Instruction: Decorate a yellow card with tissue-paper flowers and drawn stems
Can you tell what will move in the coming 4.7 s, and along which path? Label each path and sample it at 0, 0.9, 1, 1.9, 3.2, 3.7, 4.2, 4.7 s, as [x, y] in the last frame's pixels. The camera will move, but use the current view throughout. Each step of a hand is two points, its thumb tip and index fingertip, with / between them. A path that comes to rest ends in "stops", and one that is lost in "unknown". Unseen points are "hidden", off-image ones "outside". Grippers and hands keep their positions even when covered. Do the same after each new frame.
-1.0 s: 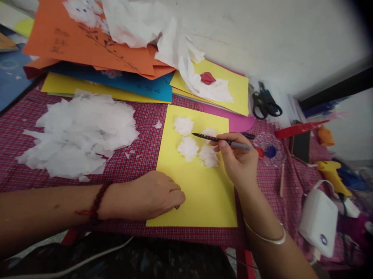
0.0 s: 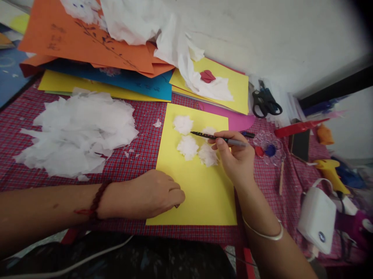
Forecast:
thin black brush pen with grey end: [219, 139] [229, 142] [231, 143] [239, 141] [232, 143] [227, 140] [231, 141] [236, 165]
right hand: [216, 139]/[215, 136] [227, 140]/[223, 142] [228, 141]/[224, 143] [238, 137]/[236, 140] [230, 140]/[227, 142] [225, 138]/[222, 139] [229, 138]/[226, 139] [230, 167]/[224, 159]

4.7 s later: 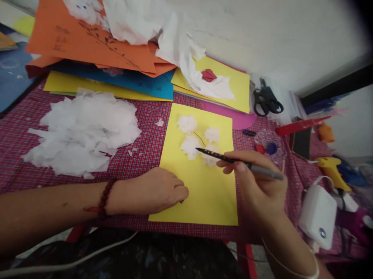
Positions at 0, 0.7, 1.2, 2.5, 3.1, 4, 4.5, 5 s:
thin black brush pen with grey end: [238, 163] [246, 152] [248, 153] [251, 154] [251, 154] [246, 154] [243, 153] [236, 151]
left hand: [179, 196]/[175, 200] [183, 200]/[173, 201] [172, 192]/[170, 202] [184, 208]/[172, 203] [185, 207]/[171, 203] [179, 200]/[173, 204] stops
right hand: [231, 164]/[226, 157] [247, 149]/[243, 149] [248, 150]/[244, 150] [252, 152]/[246, 151] [252, 151]/[245, 151] [246, 152]/[240, 150] [243, 152]/[238, 150] [235, 151]/[232, 147]

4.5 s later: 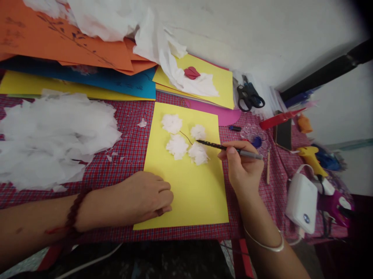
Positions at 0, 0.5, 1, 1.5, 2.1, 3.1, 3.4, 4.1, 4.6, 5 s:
thin black brush pen with grey end: [228, 149] [222, 147] [221, 146] [226, 148] [238, 147] [209, 173] [208, 173] [207, 171] [201, 183] [201, 191]
left hand: [167, 203]/[160, 207] [167, 203]/[161, 207] [168, 203]/[161, 208] [167, 204]/[161, 207] [167, 203]/[162, 207] [173, 213]/[161, 206] [172, 211]/[161, 205] [167, 167]/[157, 168] [159, 150]/[160, 147] [161, 149]/[160, 146]
right hand: [228, 147]/[224, 146] [221, 148]/[218, 144] [220, 147]/[217, 143] [224, 147]/[219, 146] [241, 146]/[235, 144] [206, 174]/[201, 170] [205, 172]/[199, 169] [205, 172]/[199, 170] [199, 187]/[193, 181] [201, 197]/[194, 192]

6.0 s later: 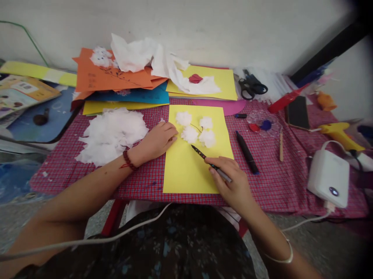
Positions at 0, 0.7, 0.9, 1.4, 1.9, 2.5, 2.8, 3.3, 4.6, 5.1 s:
thin black brush pen with grey end: [211, 164] [208, 162] [209, 164] [215, 183] [236, 200] [230, 168] [231, 166] [228, 174] [208, 218] [225, 209]
right hand: [211, 170]/[205, 162] [208, 167]/[202, 160] [210, 171]/[203, 164] [216, 190]/[209, 182] [234, 206]/[227, 194] [229, 173]/[224, 165] [229, 171]/[225, 163] [228, 179]/[223, 171] [208, 223]/[200, 215] [242, 212]/[228, 206]

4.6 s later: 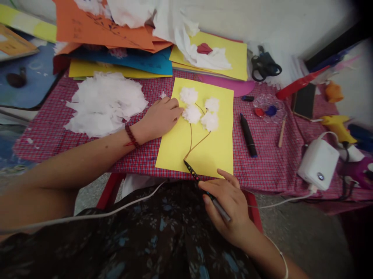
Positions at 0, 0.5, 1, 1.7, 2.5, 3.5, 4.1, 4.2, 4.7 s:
thin black brush pen with grey end: [206, 191] [224, 184] [235, 159] [247, 112] [229, 120] [221, 174] [220, 170] [215, 178] [237, 159]
left hand: [178, 116]/[181, 114] [177, 116]/[181, 113] [176, 116]/[177, 116] [181, 121]/[171, 129] [177, 120]/[174, 119] [177, 120]/[175, 118] [178, 121]/[176, 118] [177, 120]/[176, 118] [188, 147]/[178, 148]
right hand: [205, 196]/[199, 188] [240, 187]/[226, 182] [251, 161]/[241, 158] [247, 107]/[247, 109] [235, 119]/[225, 119] [225, 178]/[219, 173] [224, 176]/[219, 169] [218, 184]/[212, 180] [243, 161]/[239, 156]

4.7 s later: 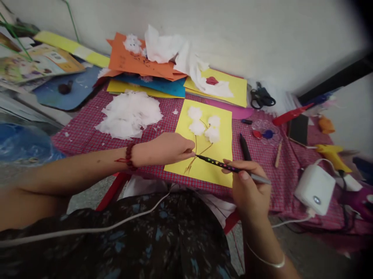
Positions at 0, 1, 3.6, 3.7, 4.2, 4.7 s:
thin black brush pen with grey end: [233, 169] [259, 194] hidden hidden hidden hidden
thick black marker with blue end: [246, 150] [246, 150] [247, 150] [245, 148] [312, 164] [268, 154]
left hand: [193, 155]/[184, 156] [251, 164]/[242, 165] unknown
right hand: [239, 171]/[235, 166] [274, 200]/[261, 189] [245, 157]/[247, 146] [246, 156]/[247, 143] [293, 161]/[292, 155] [266, 156]/[259, 152]

